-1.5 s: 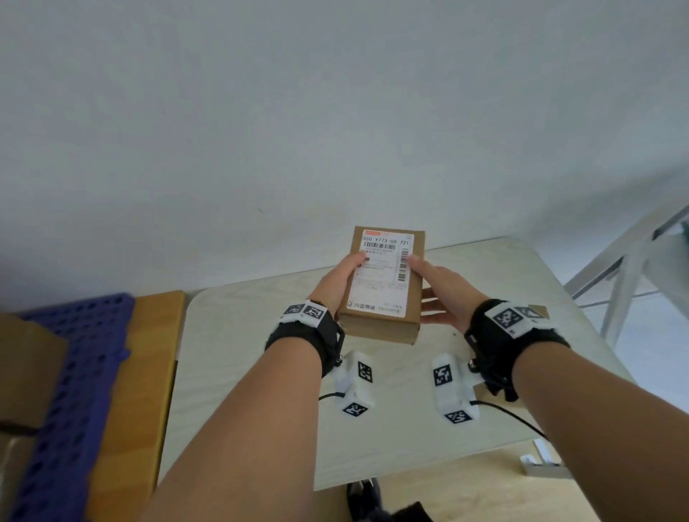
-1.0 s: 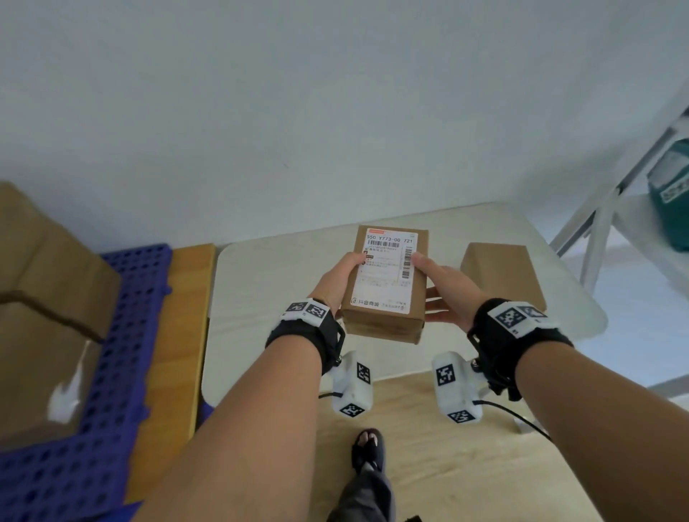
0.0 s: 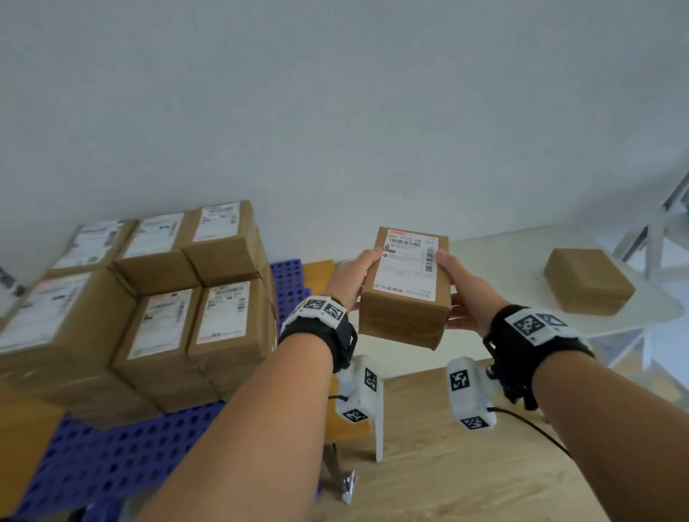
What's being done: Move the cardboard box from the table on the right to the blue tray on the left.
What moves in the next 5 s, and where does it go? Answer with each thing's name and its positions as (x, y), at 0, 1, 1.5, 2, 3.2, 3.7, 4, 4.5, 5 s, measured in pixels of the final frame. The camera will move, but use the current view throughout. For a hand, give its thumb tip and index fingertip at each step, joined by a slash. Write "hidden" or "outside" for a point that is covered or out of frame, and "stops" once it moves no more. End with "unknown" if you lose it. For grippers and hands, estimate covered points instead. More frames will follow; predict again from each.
cardboard box with white shipping label: (407, 285) (177, 263) (105, 298) (116, 305) (112, 305) (129, 310) stops
left hand: (377, 251)/(387, 271) (144, 221)/(163, 244) (86, 254)/(86, 270) (102, 275)/(102, 260) (106, 279)/(108, 273) (109, 265)/(118, 260) (151, 260)/(166, 253) (304, 268)/(311, 262) (441, 300)/(440, 295)
right hand: (434, 253)/(423, 283) (209, 224)/(223, 258) (135, 257)/(161, 287) (142, 267)/(169, 293) (111, 329)/(156, 262) (135, 271)/(163, 251) (185, 272)/(202, 254) (347, 269)/(357, 261) (489, 303)/(485, 303)

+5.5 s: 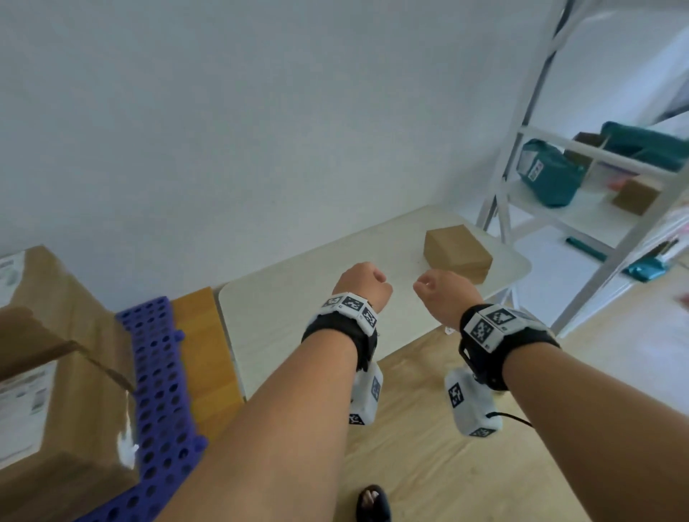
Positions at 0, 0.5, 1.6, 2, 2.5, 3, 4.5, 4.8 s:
flatter cardboard box with white shipping label: (458, 253) (458, 253) (450, 253) (441, 216) (416, 223) (379, 235) (259, 344) (121, 365)
left hand: (385, 283)/(384, 278) (417, 242)/(414, 235) (452, 238)/(429, 249) (447, 188)/(422, 200) (412, 195)/(398, 190) (368, 201)/(360, 206) (214, 298)/(218, 319) (37, 300)/(48, 307)
right hand: (417, 281)/(417, 284) (453, 242)/(454, 246) (462, 243)/(468, 237) (461, 181)/(454, 203) (431, 186)/(435, 205) (385, 210)/(394, 210) (284, 314)/(284, 326) (117, 363)/(147, 357)

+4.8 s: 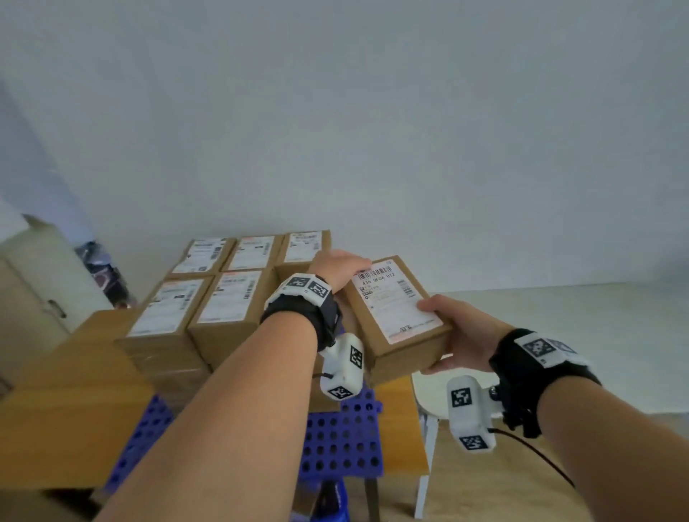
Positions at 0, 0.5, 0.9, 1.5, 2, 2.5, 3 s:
flatter cardboard box with white shipping label: (394, 316) (317, 308) (309, 308) (301, 307) (294, 299) stops
left hand: (374, 260)/(367, 267) (250, 282)/(261, 279) (251, 292)/(259, 284) (246, 293)/(257, 288) (235, 305)/(232, 286) (241, 307)/(233, 285) (241, 310)/(232, 287)
right hand: (413, 311)/(409, 318) (326, 297)/(330, 312) (319, 297)/(323, 307) (306, 283)/(325, 276) (237, 332)/(252, 295) (245, 324)/(253, 293) (246, 326)/(253, 295)

